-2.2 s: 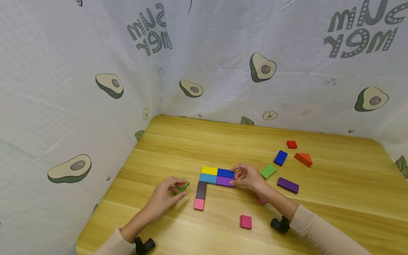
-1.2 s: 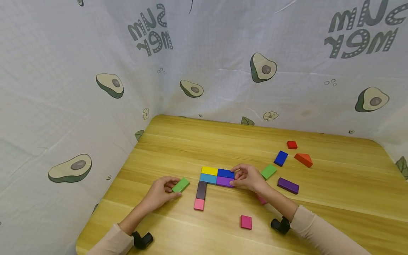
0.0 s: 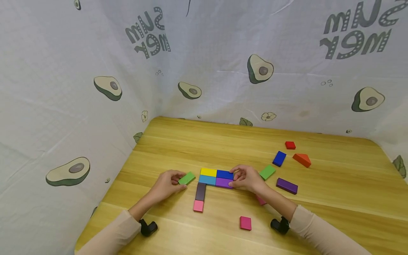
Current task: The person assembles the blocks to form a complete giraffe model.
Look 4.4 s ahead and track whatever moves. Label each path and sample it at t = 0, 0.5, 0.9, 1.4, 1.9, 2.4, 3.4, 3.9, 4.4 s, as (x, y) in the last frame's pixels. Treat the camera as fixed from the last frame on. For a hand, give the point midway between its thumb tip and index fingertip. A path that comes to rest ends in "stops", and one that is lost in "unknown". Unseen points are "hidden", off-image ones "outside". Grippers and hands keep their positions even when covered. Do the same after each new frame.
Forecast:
long pink block: (261, 201) (261, 201) (261, 201) (261, 201) (261, 201) (261, 201) (261, 201) (261, 201) (260, 193)
left hand: (193, 182) (196, 180) (197, 180) (198, 180) (203, 176) (212, 179) stops
right hand: (238, 180) (238, 180) (238, 180) (238, 180) (238, 180) (238, 180) (239, 180) (249, 182) (265, 191)

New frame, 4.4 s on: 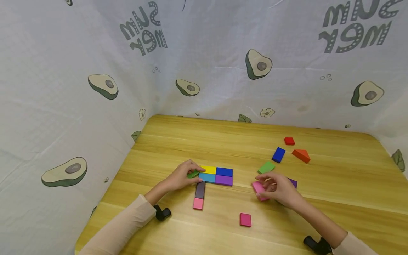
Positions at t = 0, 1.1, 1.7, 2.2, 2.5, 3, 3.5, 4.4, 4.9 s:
long pink block: (259, 190) (257, 190) (250, 192) (244, 194) (239, 196) (233, 196) (230, 196) (227, 194) (227, 194)
right hand: (264, 188) (267, 195) (260, 196) (254, 199) (249, 200) (243, 201) (240, 199) stops

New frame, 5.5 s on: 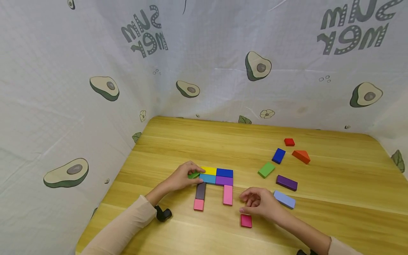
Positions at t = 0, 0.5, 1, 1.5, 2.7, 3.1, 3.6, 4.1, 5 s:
magenta square block: (246, 221) (246, 221) (245, 220) (239, 218) (229, 211) stops
right hand: (247, 206) (254, 220) (254, 224) (247, 221) (239, 215) (237, 213) (237, 213) (237, 213) (260, 175)

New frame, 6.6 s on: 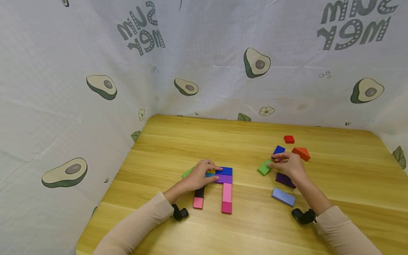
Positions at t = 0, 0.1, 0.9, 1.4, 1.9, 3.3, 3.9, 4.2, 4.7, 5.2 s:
green rectangular block: (265, 168) (265, 168) (266, 168) (260, 168) (253, 169) (240, 171) stops
right hand: (278, 163) (278, 163) (278, 167) (273, 167) (265, 168) (251, 170) (250, 170) (250, 170) (262, 157) (280, 148)

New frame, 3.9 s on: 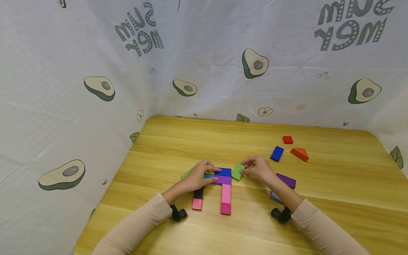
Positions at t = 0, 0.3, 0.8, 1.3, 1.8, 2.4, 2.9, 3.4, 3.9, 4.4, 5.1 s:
dark blue rectangular block: (277, 154) (277, 154) (277, 154) (277, 154) (277, 154) (277, 154) (275, 154) (273, 155) (272, 156) (269, 158) (264, 162)
right hand: (249, 170) (249, 170) (261, 157) (278, 149) (287, 149) (287, 152) (285, 152) (283, 153) (282, 154) (279, 158) (274, 161)

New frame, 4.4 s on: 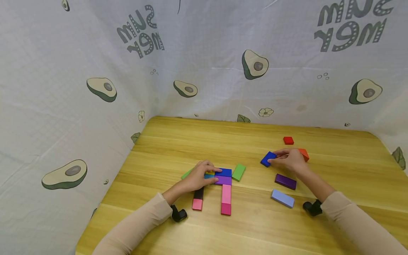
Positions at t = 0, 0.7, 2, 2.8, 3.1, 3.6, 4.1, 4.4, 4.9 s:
dark blue rectangular block: (268, 159) (264, 162) (251, 160) (247, 159) stops
right hand: (279, 158) (275, 162) (263, 160) (258, 158) stops

